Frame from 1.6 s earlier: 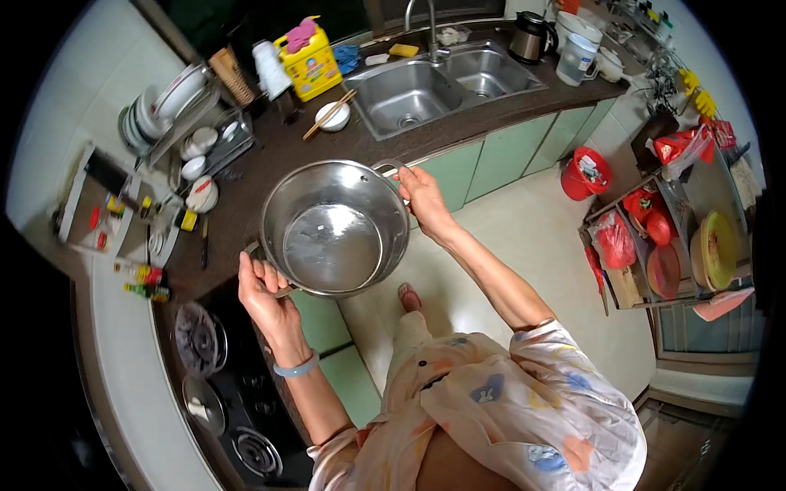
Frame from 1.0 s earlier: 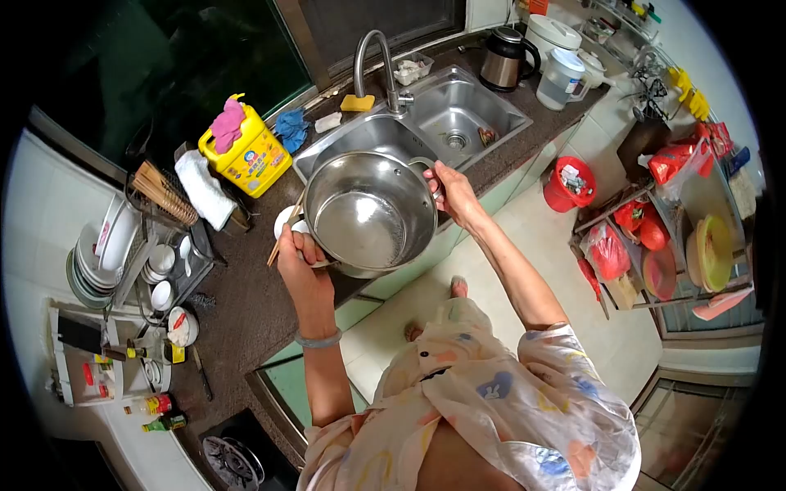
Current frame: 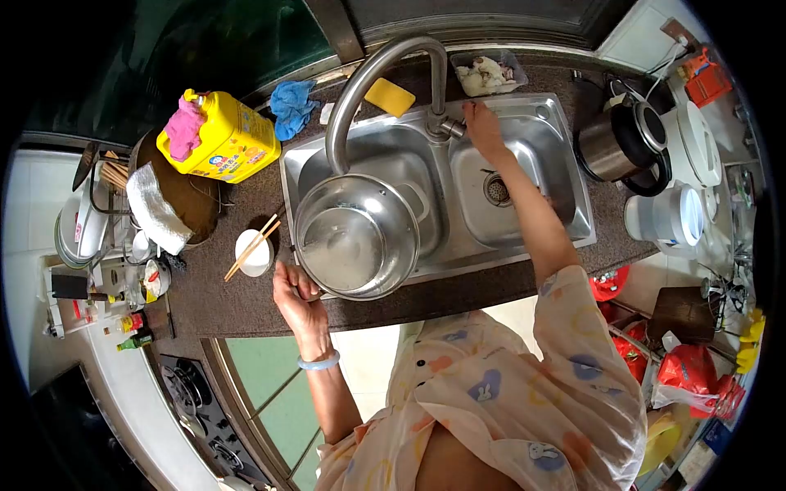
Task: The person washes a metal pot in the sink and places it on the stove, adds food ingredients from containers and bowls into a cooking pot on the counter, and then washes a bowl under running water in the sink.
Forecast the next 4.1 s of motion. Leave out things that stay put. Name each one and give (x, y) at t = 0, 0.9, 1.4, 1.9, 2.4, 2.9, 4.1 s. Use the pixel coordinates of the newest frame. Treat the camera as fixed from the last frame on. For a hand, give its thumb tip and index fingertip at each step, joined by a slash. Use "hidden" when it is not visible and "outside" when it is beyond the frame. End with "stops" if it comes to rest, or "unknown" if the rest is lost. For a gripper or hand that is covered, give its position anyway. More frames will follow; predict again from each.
steel pot with two handles: (356, 237) (363, 212) (364, 216) (374, 210) (377, 206) (377, 210) (378, 214)
small white dishcloth: (328, 113) (328, 113) (328, 115) (368, 198) (361, 220) (353, 244) hidden
left hand: (274, 266)/(291, 283) (287, 238)/(300, 253) (297, 240)/(306, 254) (320, 218)/(326, 236) (314, 221)/(322, 241) (314, 226)/(323, 243) (317, 222)/(325, 237)
right hand: (465, 106)/(468, 106) (470, 116)/(468, 123) (330, 123)/(322, 115) (373, 208)/(362, 201) (337, 229)/(332, 224) (357, 255)/(353, 253) (403, 168)/(404, 160)

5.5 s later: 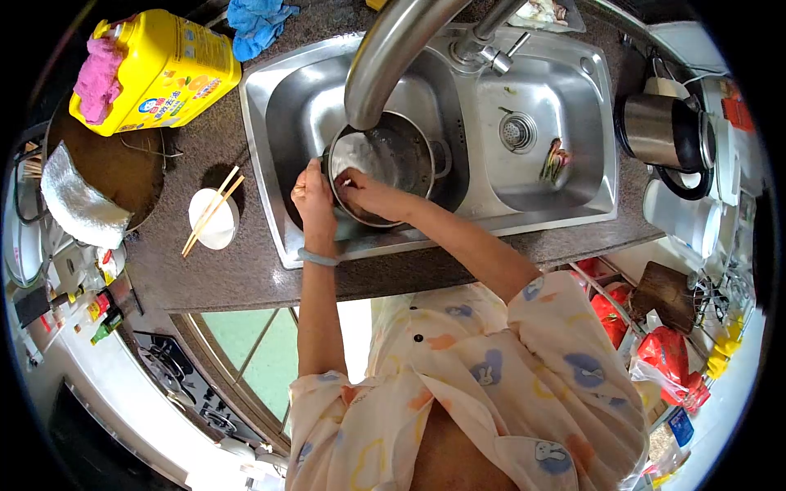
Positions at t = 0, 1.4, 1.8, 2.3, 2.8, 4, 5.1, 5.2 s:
steel pot with two handles: (382, 167) (374, 177) (373, 176) (363, 171) (362, 167) (353, 170) (349, 154) (355, 159)
small white dishcloth: (343, 187) (363, 123) (353, 125) (409, 152) (375, 134) hidden hidden hidden
left hand: (313, 162)/(316, 189) (316, 146)/(324, 171) (321, 160)/(321, 162) (307, 142)/(321, 164) (323, 156)/(308, 136) (291, 174)/(310, 186) (293, 157)/(307, 181) (295, 160)/(310, 183)
right hand: (341, 200)/(337, 191) (364, 111)/(355, 116) (357, 101)/(351, 106) (418, 155)/(417, 153) (389, 143)/(380, 130) (321, 147)/(321, 149) (375, 173)/(371, 173) (337, 183)/(335, 185)

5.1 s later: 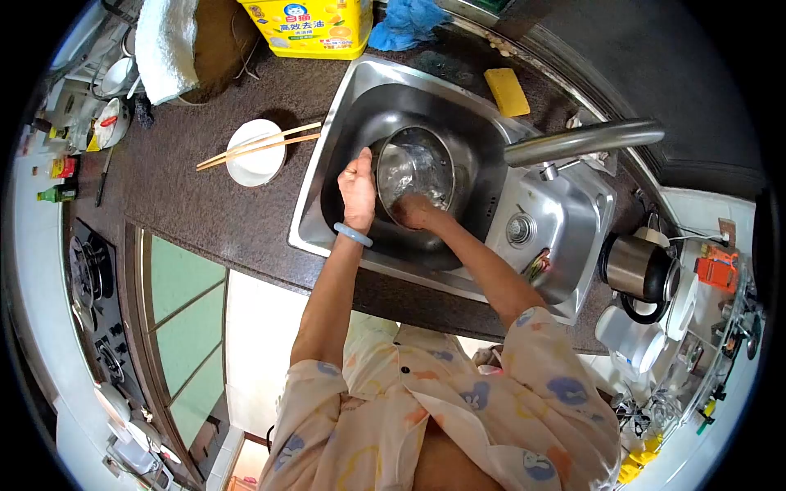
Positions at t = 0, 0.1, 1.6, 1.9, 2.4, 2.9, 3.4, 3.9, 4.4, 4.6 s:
steel pot with two handles: (414, 177) (415, 183) (427, 275) (411, 284) (396, 266) (466, 224) (493, 225) (483, 241) (477, 258) (477, 265)
small white dishcloth: hidden hidden (460, 187) (488, 191) (527, 198) (558, 204) (553, 191) (550, 195) (549, 188) (553, 180)
left hand: (365, 151)/(366, 177) (365, 154)/(366, 181) (410, 275)/(419, 286) (306, 312)/(333, 338) (284, 304)/(308, 337) (350, 235)/(364, 277) (391, 219)/(401, 264) (379, 232)/(391, 274) (379, 252)/(394, 289) (376, 266)/(392, 298)
right hand: (401, 206)/(396, 204) (377, 195)/(373, 196) (460, 178)/(449, 163) (465, 166)/(456, 143) (449, 149)/(449, 150) (578, 176)/(576, 179) (573, 165)/(562, 164) (568, 178)/(564, 175) (560, 174)/(556, 167) (560, 167)/(557, 157)

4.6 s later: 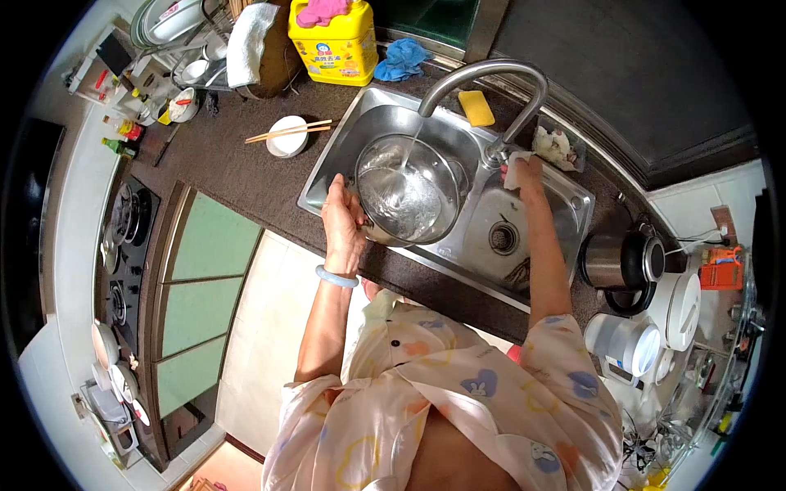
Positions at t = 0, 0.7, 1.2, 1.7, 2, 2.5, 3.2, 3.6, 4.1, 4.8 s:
steel pot with two handles: (409, 189) (324, 227) (307, 234) (302, 231) stops
small white dishcloth: (513, 171) (327, 218) (323, 235) (299, 251) (314, 204) (304, 235) (297, 249) (314, 195) (294, 256) (346, 248)
left hand: (337, 177)/(345, 202) (249, 237)/(259, 263) (236, 248)/(245, 272) (239, 242)/(244, 261) (239, 243)/(246, 256) (239, 245)/(246, 261) (238, 242)/(244, 259) (239, 245)/(246, 260) stops
right hand: (516, 157)/(516, 152) (334, 222)/(321, 200) (327, 238)/(325, 221) (295, 246)/(286, 239) (324, 216)/(315, 203) (310, 230)/(302, 220) (294, 245)/(289, 240) (321, 206)/(323, 200) (292, 260)/(287, 253) (350, 250)/(354, 246)

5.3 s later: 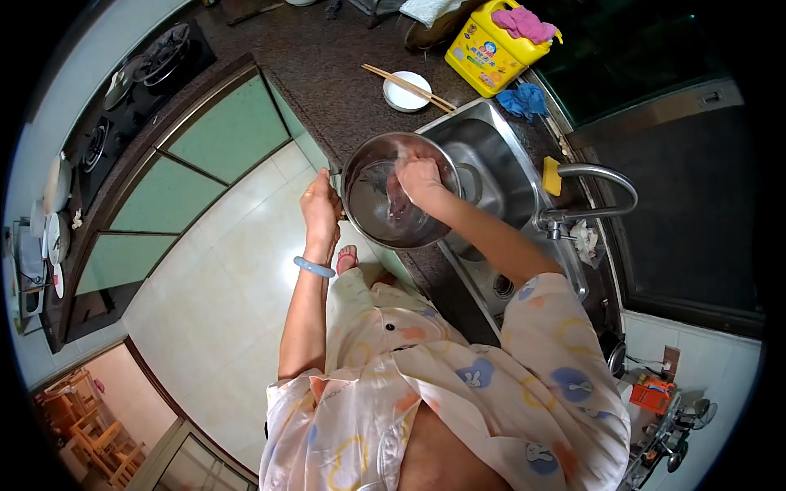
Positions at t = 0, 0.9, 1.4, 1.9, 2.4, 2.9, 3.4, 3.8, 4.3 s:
small white dishcloth: (404, 160) (433, 164) (357, 143) (458, 161) (373, 216) (390, 239) (400, 156) (388, 226) (415, 179)
right hand: (404, 170)/(403, 161) (429, 180)/(427, 173) (374, 151)/(364, 141) (459, 177)/(458, 167) (371, 213)/(375, 219) (384, 237)/(391, 243) (413, 171)/(404, 161) (405, 230)/(388, 216) (419, 192)/(420, 184)

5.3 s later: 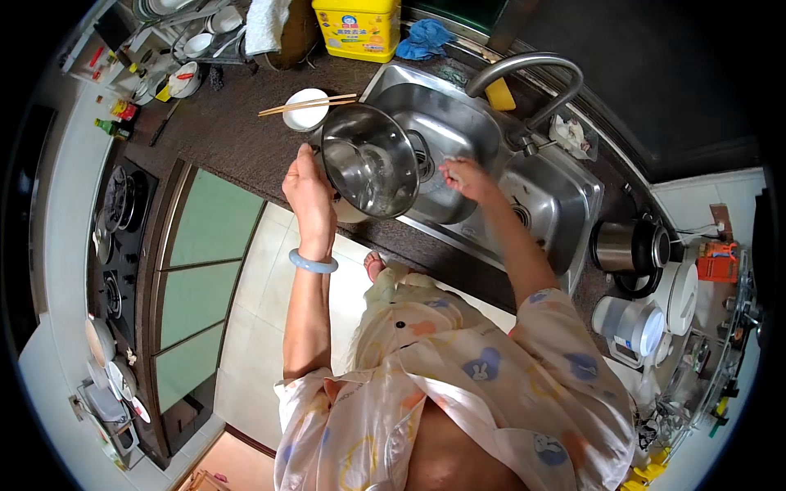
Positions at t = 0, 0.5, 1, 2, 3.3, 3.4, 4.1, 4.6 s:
steel pot with two handles: (370, 161) (363, 144) (408, 149) (317, 171) (84, 210) (85, 206) (97, 201) (100, 201)
left hand: (306, 148)/(317, 170) (361, 138)/(358, 165) (475, 212)/(457, 224) (222, 206)/(239, 227) (68, 246)/(73, 247) (70, 240)/(75, 242) (82, 232)/(86, 233) (84, 232)/(88, 234)
right hand: (445, 159)/(443, 160) (424, 187)/(427, 180) (421, 158)/(414, 160) (388, 98)/(384, 108) (87, 160)/(89, 162) (88, 160)/(89, 161) (102, 160)/(103, 161) (105, 163)/(107, 163)

